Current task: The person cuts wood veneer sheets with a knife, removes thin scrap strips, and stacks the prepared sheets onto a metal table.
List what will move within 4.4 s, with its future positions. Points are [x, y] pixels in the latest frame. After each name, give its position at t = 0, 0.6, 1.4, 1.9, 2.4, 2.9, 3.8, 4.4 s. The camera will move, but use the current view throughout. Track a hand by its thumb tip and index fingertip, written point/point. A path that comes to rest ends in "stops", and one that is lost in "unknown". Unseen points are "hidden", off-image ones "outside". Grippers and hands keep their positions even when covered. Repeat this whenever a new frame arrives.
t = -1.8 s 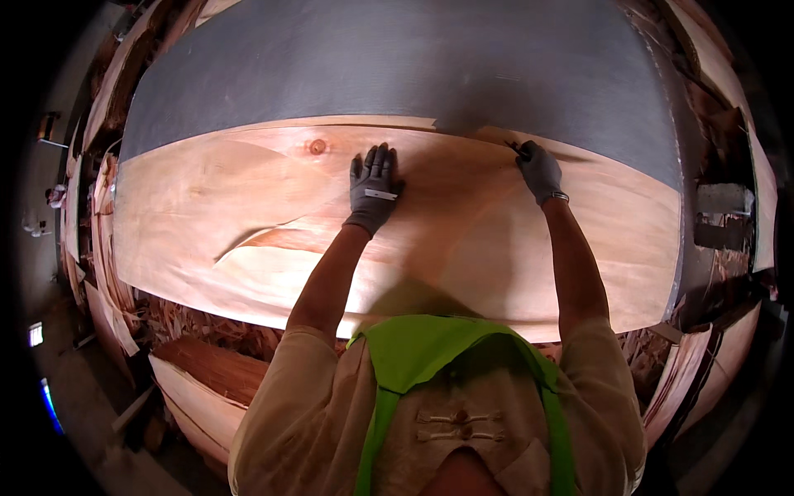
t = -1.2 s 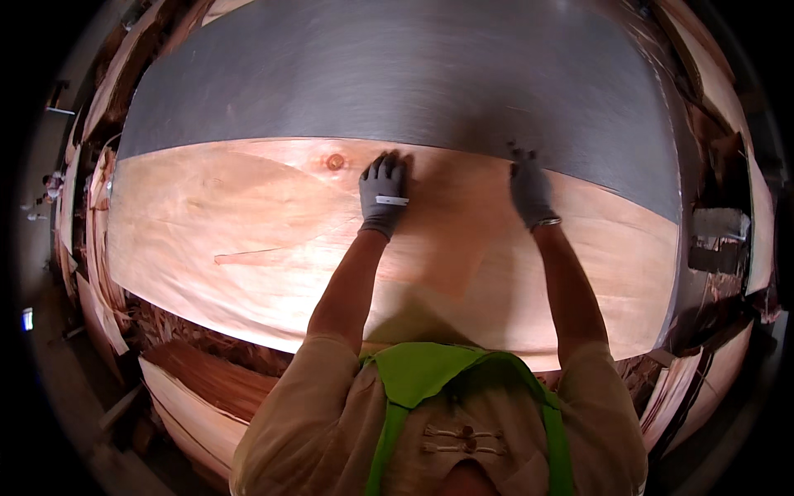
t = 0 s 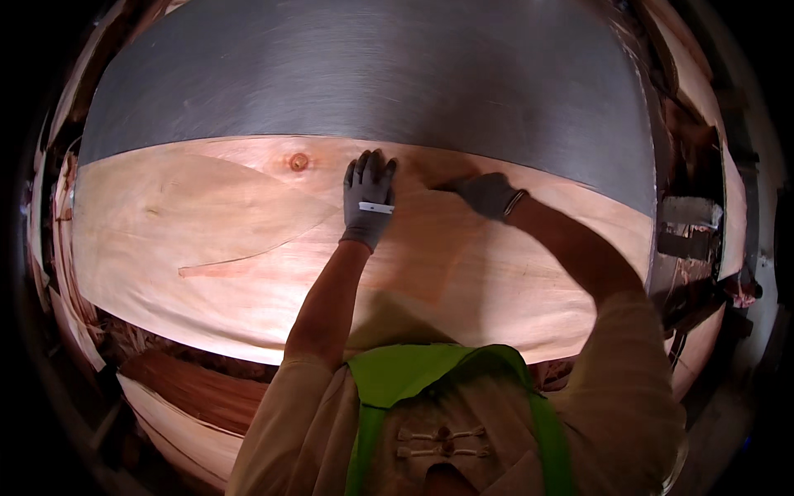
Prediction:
small dark knife: [443, 187] [564, 151] [463, 223] [484, 213] [504, 164] [502, 186] [364, 142] [517, 300]
jagged veneer piece with a knot: [333, 217] [333, 217] [327, 243] [329, 245] [332, 241] [332, 241] [332, 241] [316, 245]
left hand: [386, 184]/[395, 158] [392, 188]/[400, 162] [403, 177]/[406, 159] [427, 187]/[436, 177] [469, 179]/[479, 171] [474, 179]/[480, 169] [415, 202]/[420, 186] [410, 204]/[416, 188]
right hand: [458, 191]/[444, 184] [580, 153]/[579, 151] [452, 252]/[451, 256] [470, 229]/[466, 234] [489, 176]/[487, 183] [473, 186]/[467, 188] [375, 157]/[389, 152] [502, 308]/[502, 320]

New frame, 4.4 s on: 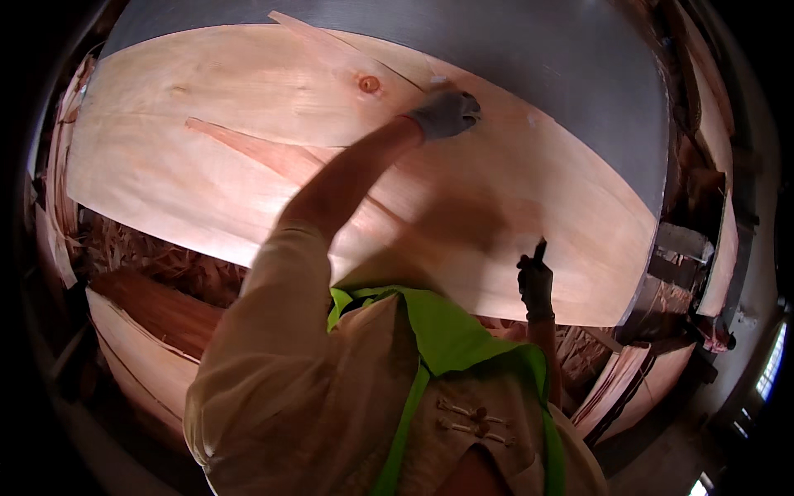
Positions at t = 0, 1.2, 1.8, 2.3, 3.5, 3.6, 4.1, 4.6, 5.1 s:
small dark knife: [540, 250] [515, 237] [218, 172] [130, 159] [104, 139] [106, 145] [94, 263] [103, 323] [102, 326]
jagged veneer piece with a knot: [366, 143] [174, 258] [133, 349] [91, 304] [52, 210] [53, 191] hidden hidden hidden
long thin bamboo stick: hidden hidden hidden hidden hidden hidden [86, 346] [112, 361] [111, 366]
left hand: [469, 130]/[477, 119] [151, 339]/[141, 334] [146, 382]/[143, 379] [83, 320]/[81, 318] [64, 232]/[63, 233] [62, 213]/[60, 213] [69, 156]/[70, 149] [85, 148]/[88, 144] [81, 157]/[84, 153]
right hand: [523, 255]/[521, 268] [495, 243]/[493, 244] [221, 190]/[228, 191] [132, 171]/[135, 174] [105, 146]/[103, 154] [104, 150]/[106, 154] [91, 261]/[95, 263] [101, 323]/[102, 324] [101, 322]/[104, 326]

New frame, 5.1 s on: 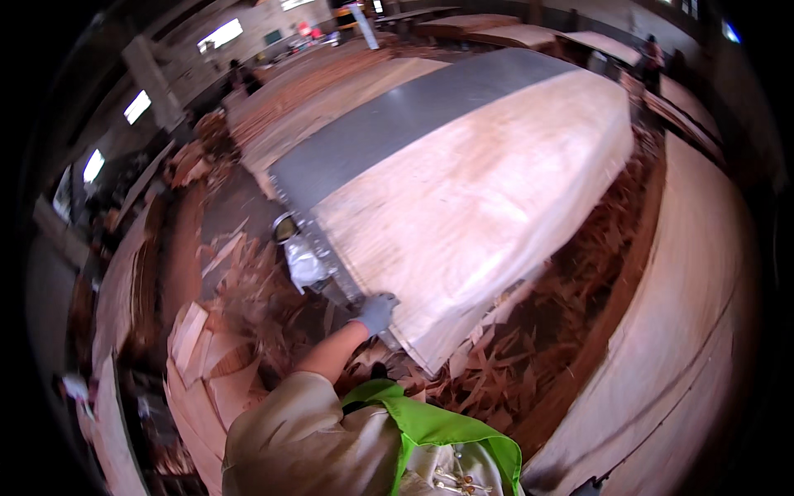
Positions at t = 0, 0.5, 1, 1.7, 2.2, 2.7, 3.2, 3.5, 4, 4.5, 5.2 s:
small dark knife: [599, 481] [524, 395] [417, 297] [360, 309] [370, 305] [339, 283] [429, 276] [478, 358] outside hidden outside
large pale veneer sheet: [490, 198] [486, 222] [488, 212] [510, 212] [531, 215] [517, 230] [537, 219] [559, 253] [590, 330] [629, 352] [640, 348]
long thin bamboo stick: [689, 378] [579, 289] [448, 174] [342, 282] [310, 272] [277, 260] hidden hidden hidden hidden hidden
left hand: [391, 311]/[395, 299] [324, 224]/[307, 213] [346, 226]/[343, 218] [455, 287]/[453, 280] [423, 317]/[430, 313] [317, 288]/[326, 294] [347, 350]/[358, 355] [373, 363]/[379, 366] [423, 390]/[425, 393] [484, 378]/[494, 375] [513, 396]/[516, 379]
right hand: [595, 476]/[599, 479] [516, 386]/[517, 386] [404, 297]/[399, 301] [354, 312]/[364, 307] [362, 308]/[372, 308] [333, 284]/[345, 287] [414, 280]/[424, 293] [459, 354]/[468, 364] outside outside outside

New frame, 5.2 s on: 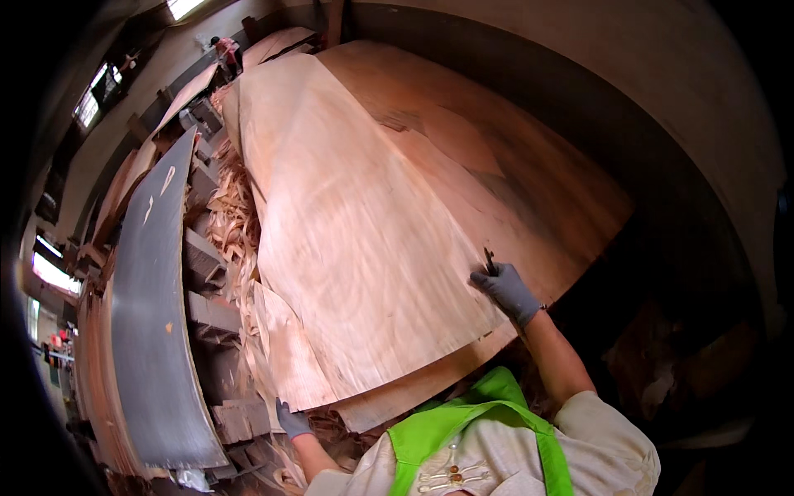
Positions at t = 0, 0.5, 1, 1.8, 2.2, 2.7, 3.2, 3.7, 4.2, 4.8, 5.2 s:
small dark knife: [489, 262] [483, 279] [482, 293] [486, 295] [485, 294] [490, 280] [484, 227] [500, 186] [585, 173] [611, 166] [609, 176]
large pale veneer sheet: [354, 236] [372, 213] [379, 184] [377, 168] [379, 185] [350, 228] [340, 255] [342, 233] [376, 180] [423, 187] [434, 187]
left hand: [285, 404]/[278, 394] [305, 293]/[281, 290] [428, 152]/[409, 143] [399, 129]/[388, 133] [330, 199]/[320, 198] [348, 480]/[348, 488] [366, 407]/[379, 391] [327, 405]/[328, 393] [317, 418]/[315, 407] [300, 397]/[299, 387] [326, 394]/[318, 391]
right hand: [472, 275]/[475, 281] [483, 279]/[490, 281] [479, 292]/[485, 296] [478, 286]/[480, 291] [483, 290]/[481, 291] [485, 289]/[486, 289] [476, 247]/[478, 248] [491, 212]/[491, 213] [573, 186]/[575, 197] [601, 173]/[602, 173] [609, 185]/[606, 170]

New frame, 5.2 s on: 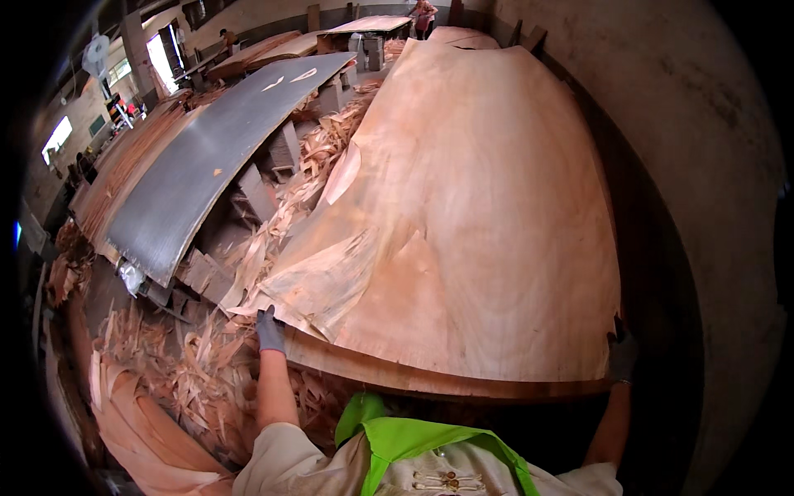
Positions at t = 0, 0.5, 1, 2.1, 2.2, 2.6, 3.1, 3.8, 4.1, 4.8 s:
small dark knife: [618, 326] [592, 335] [577, 374] [599, 343] [596, 341] [593, 357] [589, 373] [572, 372] [570, 394] [554, 393]
large pale veneer sheet: [465, 223] [434, 223] [421, 237] [446, 237] [443, 238] [435, 259] [430, 278] [463, 315] [476, 262] [446, 254]
long thin bamboo stick: hidden hidden hidden hidden hidden hidden hidden [566, 404] [583, 354] [611, 361]
left hand: [271, 306]/[268, 300] [262, 329]/[260, 328] [277, 344]/[280, 346] [282, 337]/[274, 333] [280, 338]/[272, 334] [297, 341]/[293, 338] [284, 348]/[287, 353] [260, 357]/[262, 362] [287, 349]/[276, 342] [396, 364]/[392, 347]
right hand: [612, 333]/[620, 319] [584, 343]/[598, 332] [568, 380]/[582, 369] [590, 345]/[600, 339] [587, 345]/[597, 340] unknown

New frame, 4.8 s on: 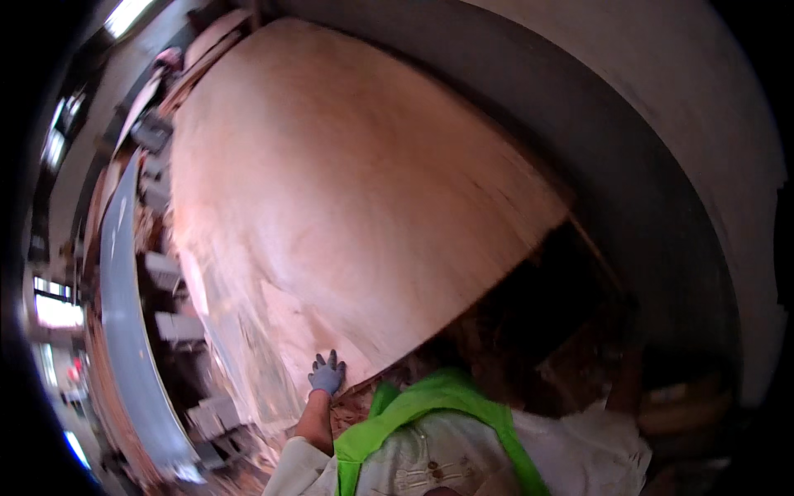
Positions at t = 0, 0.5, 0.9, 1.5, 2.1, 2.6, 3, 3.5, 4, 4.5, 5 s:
small dark knife: [499, 282] [477, 297] [458, 310] [442, 269] [445, 265] [434, 270] [432, 267] [441, 262] [381, 347] [253, 366] [242, 359]
long thin bamboo stick: [546, 192] [544, 134] [370, 187] [313, 146] [312, 139] [317, 160] [311, 158] [291, 152] [239, 220] [161, 295] [196, 297]
thin veneer scrap strip: [262, 366] [262, 366] [262, 366] [272, 360] [266, 381] [326, 458] hidden hidden hidden hidden hidden
left hand: [345, 362]/[333, 349] [337, 356]/[332, 342] [349, 349]/[340, 338] [285, 362]/[255, 368] [264, 395]/[261, 392] [345, 457]/[352, 455] [347, 472]/[347, 484] [299, 421]/[280, 416] [315, 441]/[305, 433] [284, 495]/[285, 485] [234, 471]/[235, 465]
right hand: [612, 306]/[618, 297] [666, 336]/[671, 329] [442, 316]/[446, 323] [432, 278]/[443, 277] [432, 275]/[445, 275] [422, 278]/[435, 280] [419, 276]/[434, 277] [431, 273]/[438, 267] [371, 346]/[378, 356] [249, 369]/[258, 377] [219, 331]/[226, 336]

